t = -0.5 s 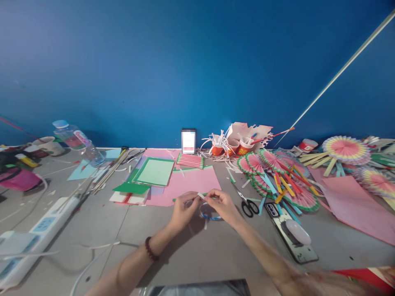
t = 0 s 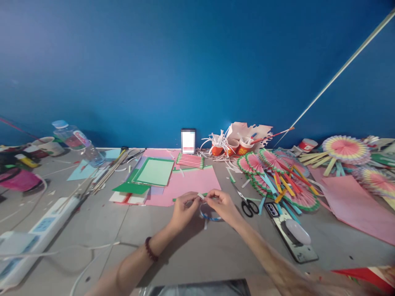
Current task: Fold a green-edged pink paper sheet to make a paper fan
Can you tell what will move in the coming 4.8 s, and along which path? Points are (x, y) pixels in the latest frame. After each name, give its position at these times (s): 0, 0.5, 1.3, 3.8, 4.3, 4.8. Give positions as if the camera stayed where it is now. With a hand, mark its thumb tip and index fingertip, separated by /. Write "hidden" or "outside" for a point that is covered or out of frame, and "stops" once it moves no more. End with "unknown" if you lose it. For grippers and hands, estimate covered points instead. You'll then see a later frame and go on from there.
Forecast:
roll of double-sided tape: (212, 214) (212, 214) (212, 214) (213, 210) (210, 205) (210, 203)

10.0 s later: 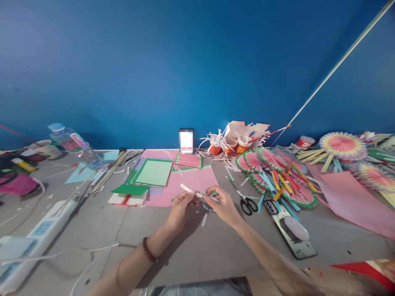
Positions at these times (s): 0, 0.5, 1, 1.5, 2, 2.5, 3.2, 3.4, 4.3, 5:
roll of double-sided tape: (209, 203) (209, 199) (210, 198) (210, 199) (209, 198) (209, 197) (209, 198) (209, 197) (208, 195) (207, 193)
left hand: (196, 191)/(199, 196) (198, 192)/(200, 195) (195, 190)/(200, 195) (202, 196)/(203, 197) (200, 195)/(200, 197) (200, 194)/(200, 201) (201, 197)/(201, 199) (200, 196)/(200, 199) (202, 197)/(201, 196) (199, 194)/(198, 197)

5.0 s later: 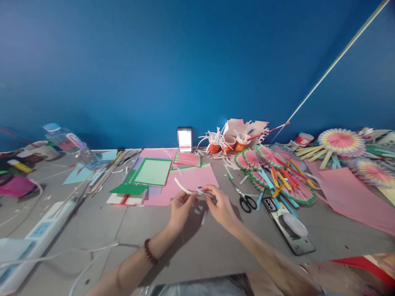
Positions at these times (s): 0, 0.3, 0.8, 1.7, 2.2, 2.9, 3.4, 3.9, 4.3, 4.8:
roll of double-sided tape: (206, 192) (205, 192) (203, 191) (201, 193) (201, 194) (201, 194) (207, 187) (231, 170) stops
light green paper strip: (187, 192) (187, 191) (187, 193) (185, 193) (184, 197) (183, 200) (184, 197) (188, 193) (193, 193) (198, 194)
left hand: (198, 192)/(196, 196) (198, 192)/(196, 195) (201, 197)/(198, 197) (202, 197)/(200, 198) (200, 198)/(201, 199) (200, 197)/(201, 200) (201, 196)/(199, 202) (202, 197)/(200, 199) (207, 204)/(200, 185) (210, 214)/(208, 193)
right hand: (206, 195)/(202, 191) (206, 195)/(201, 191) (205, 197)/(201, 192) (206, 197)/(203, 200) (206, 196)/(205, 199) (205, 195)/(202, 197) (210, 187)/(209, 189) (231, 173)/(229, 173) (231, 180)/(225, 176) (201, 200)/(202, 203)

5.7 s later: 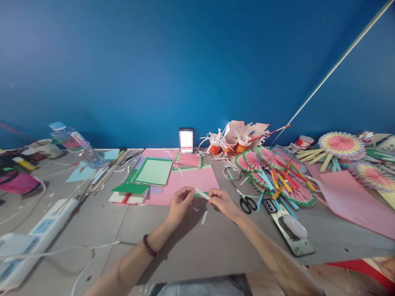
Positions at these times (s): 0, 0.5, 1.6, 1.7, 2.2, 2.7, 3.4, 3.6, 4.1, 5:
light green paper strip: (202, 195) (201, 195) (203, 199) (203, 199) (203, 194) (197, 180) (201, 203) (201, 222) (208, 213) (207, 194)
white tape backing strip: hidden hidden hidden hidden (210, 191) (226, 175) (222, 170) (222, 171) (227, 172) (227, 172)
left hand: (196, 191)/(195, 195) (199, 193)/(198, 199) (201, 198)/(204, 201) (201, 198)/(204, 201) (199, 195)/(200, 198) (183, 183)/(183, 188) (197, 198)/(196, 204) (199, 202)/(199, 208) (199, 199)/(199, 205) (190, 203)/(192, 203)
right hand: (210, 201)/(213, 203) (207, 196)/(202, 197) (208, 196)/(203, 200) (208, 197)/(204, 200) (213, 189)/(212, 191) (240, 173)/(241, 175) (226, 172)/(226, 168) (220, 177)/(218, 175) (204, 205)/(205, 221) (208, 198)/(207, 198)

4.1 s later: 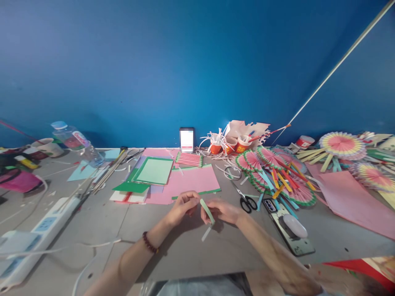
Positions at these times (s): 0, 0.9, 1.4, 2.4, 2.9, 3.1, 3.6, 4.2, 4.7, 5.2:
light green paper strip: (208, 212) (208, 193) (222, 198) (191, 194) stops
green-edged pink paper sheet: (196, 181) (197, 181) (203, 181) stops
left hand: (200, 198)/(199, 204) (190, 202)/(193, 202) (200, 211)/(200, 199) (196, 212)/(193, 200) (195, 211)/(193, 201) (195, 212)/(193, 201) (195, 212)/(194, 201) (196, 212)/(194, 201) (176, 195)/(179, 196) unknown
right hand: (204, 204)/(205, 220) (209, 197)/(208, 197) (217, 186)/(217, 190) (189, 192)/(193, 196) stops

